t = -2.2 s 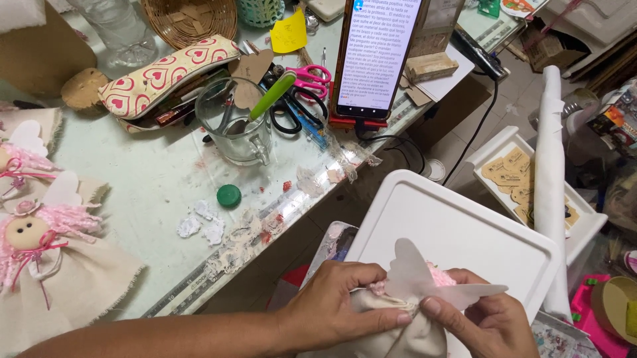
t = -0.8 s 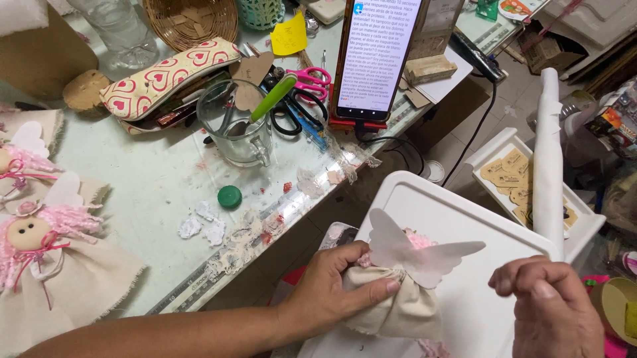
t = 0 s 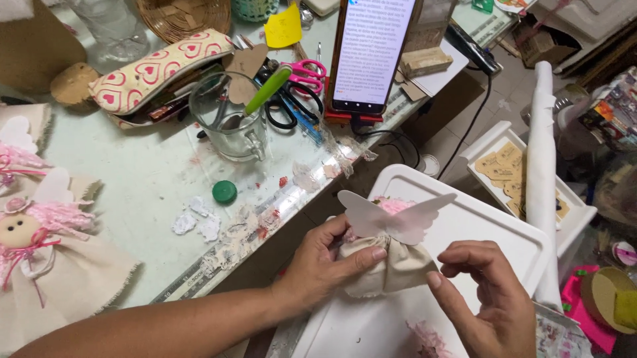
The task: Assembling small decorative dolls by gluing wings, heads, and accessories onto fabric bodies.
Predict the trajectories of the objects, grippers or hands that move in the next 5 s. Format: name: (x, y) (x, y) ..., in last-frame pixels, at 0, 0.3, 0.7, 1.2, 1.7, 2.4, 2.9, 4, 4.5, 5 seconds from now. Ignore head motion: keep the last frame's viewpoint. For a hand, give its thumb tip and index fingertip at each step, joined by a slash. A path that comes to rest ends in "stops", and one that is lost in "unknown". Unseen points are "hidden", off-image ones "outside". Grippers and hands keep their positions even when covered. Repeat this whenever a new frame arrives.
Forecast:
pink-haired fabric doll with white wings: (389, 247) (385, 244) (403, 243) (409, 258) (404, 257) (400, 266) (404, 264) (411, 280) (403, 283) (400, 282)
left hand: (380, 254)/(380, 235) (378, 252)/(378, 228) (394, 287)/(397, 248) (378, 246)/(371, 219) (392, 274)/(399, 256) (385, 257)/(393, 246) (390, 267)/(394, 258) (397, 282)/(399, 268) (375, 266)/(403, 260) (402, 277)/(402, 258)
right hand: (433, 278)/(444, 259) (415, 281)/(426, 259) (388, 301)/(407, 230) (427, 250)/(415, 233) (420, 270)/(413, 246) (418, 268)/(404, 250) (424, 274)/(415, 255) (434, 287)/(418, 263) (432, 284)/(420, 269) (422, 289)/(417, 263)

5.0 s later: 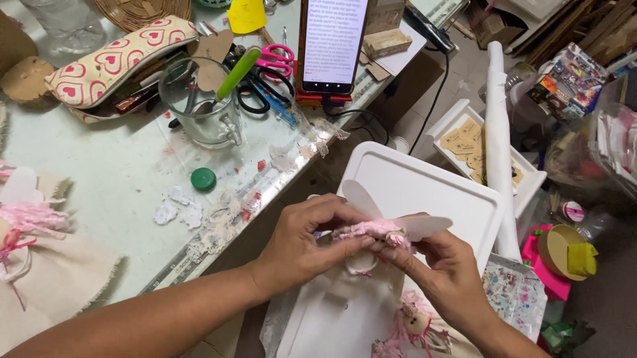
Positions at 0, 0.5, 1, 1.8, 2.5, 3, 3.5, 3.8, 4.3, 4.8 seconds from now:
pink-haired fabric doll with white wings: (368, 249) (379, 280) outside outside outside outside outside outside outside outside
left hand: (368, 243)/(368, 225) (381, 273)/(383, 224) outside/(396, 332) outside outside outside outside outside outside outside
right hand: (390, 254)/(384, 231) (406, 271)/(407, 228) outside outside outside outside outside outside outside outside

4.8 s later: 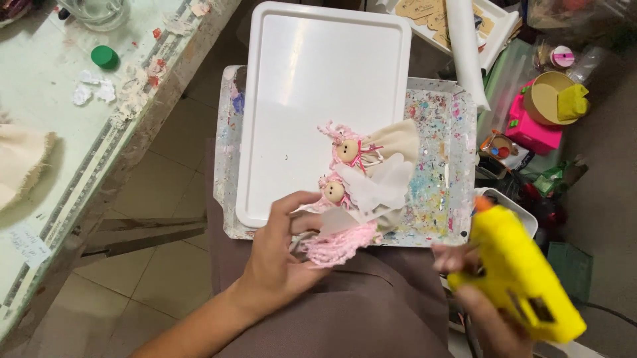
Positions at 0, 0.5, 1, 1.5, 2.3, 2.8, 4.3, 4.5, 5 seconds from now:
pink-haired fabric doll with white wings: (338, 237) (331, 238) (335, 233) (348, 240) (351, 248) (345, 240) (298, 198) (261, 206) (136, 234)
yellow hot glue gun: (520, 271) (429, 204) (425, 209) stops
left hand: (343, 258)/(316, 197) (331, 230)/(333, 215) (333, 226)/(325, 219) (345, 235)/(346, 221) (346, 235)/(349, 234) (351, 233)/(343, 223) (263, 232)/(252, 189) (235, 259)/(225, 214) (129, 294)/(93, 259)
right hand: (470, 291)/(460, 265) (426, 230)/(444, 206) (432, 242)/(458, 207) (361, 235)/(360, 228) (358, 241)/(359, 224) (375, 222)/(365, 229) (315, 184)/(336, 173) (268, 186)/(286, 180) (116, 215)/(121, 182)

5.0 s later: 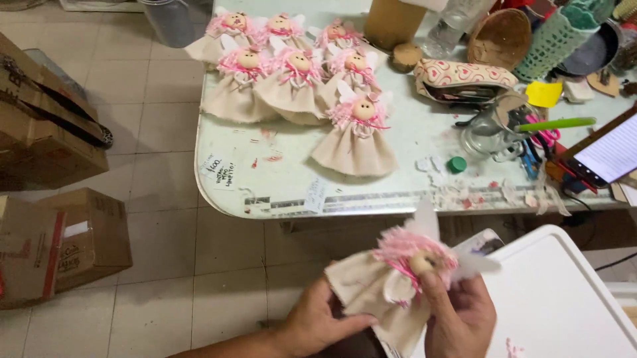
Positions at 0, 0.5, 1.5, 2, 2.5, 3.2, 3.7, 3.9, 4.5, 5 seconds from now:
pink-haired fabric doll with white wings: (403, 283) (296, 127) (329, 133) stops
pink-haired fabric doll without wings: outside outside outside outside outside outside outside outside outside (593, 307)
left hand: (377, 319)/(367, 263) (304, 174)/(291, 151) (533, 291)/(528, 281) (528, 260)/(535, 260) (522, 272)/(540, 270) (527, 315)/(536, 307) (525, 325)/(533, 317) (527, 328)/(534, 321) (574, 343)/(599, 321) (585, 312)/(602, 307)
right hand: (423, 271)/(437, 254) (315, 132)/(333, 109) outside (628, 176)/outside unknown

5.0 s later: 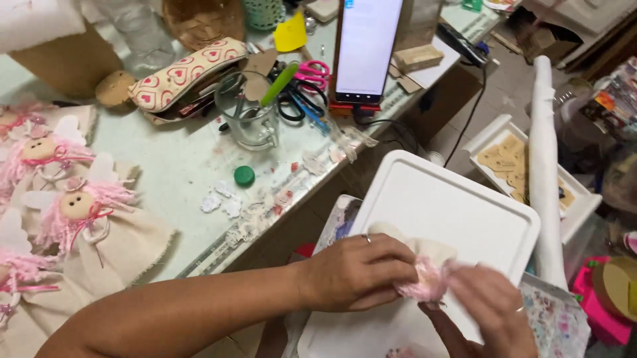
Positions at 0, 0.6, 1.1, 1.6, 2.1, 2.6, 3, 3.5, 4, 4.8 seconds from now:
pink-haired fabric doll without wings: (416, 266) (424, 299) (418, 301) (408, 280) (406, 273) (403, 265) (396, 258) (367, 295) (371, 328) (409, 319)
left hand: (404, 290)/(414, 274) (395, 295)/(409, 279) (398, 301)/(411, 294) (407, 269)/(406, 250) (396, 261)/(392, 254) (410, 290)/(395, 266) (404, 267)/(385, 261) (391, 252)/(385, 251) (404, 302)/(403, 295) (420, 295)/(427, 278)
right hand: (426, 306)/(462, 278) (450, 326)/(443, 307) (443, 326)/(437, 306) (415, 288)/(435, 289) (418, 281)/(442, 273) (400, 298)/(407, 273) (387, 276)/(383, 270) (404, 332)/(403, 304) (418, 318)/(423, 294) (447, 305)/(438, 296)

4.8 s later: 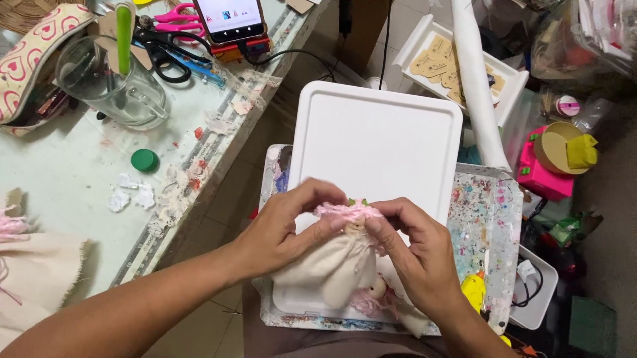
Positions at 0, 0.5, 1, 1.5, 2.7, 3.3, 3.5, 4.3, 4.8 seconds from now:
yellow hot glue gun: (474, 293) (474, 293) (474, 293) (474, 293) (477, 307) outside outside outside outside
pink-haired fabric doll without wings: (336, 249) (345, 246) (341, 241) (343, 262) outside outside outside (431, 345) outside
left hand: (339, 223)/(347, 204) (340, 220)/(338, 230) (337, 218)/(335, 226) (336, 213)/(359, 201) (402, 305)/(417, 321) (405, 328)/(407, 339) (407, 331)/(410, 337) (411, 309)/(421, 302) (418, 325)/(427, 312)
right hand: (371, 222)/(366, 217) (361, 236)/(364, 199) (386, 233)/(371, 187) (358, 228)/(361, 221) (480, 338)/(487, 304) outside outside outside outside

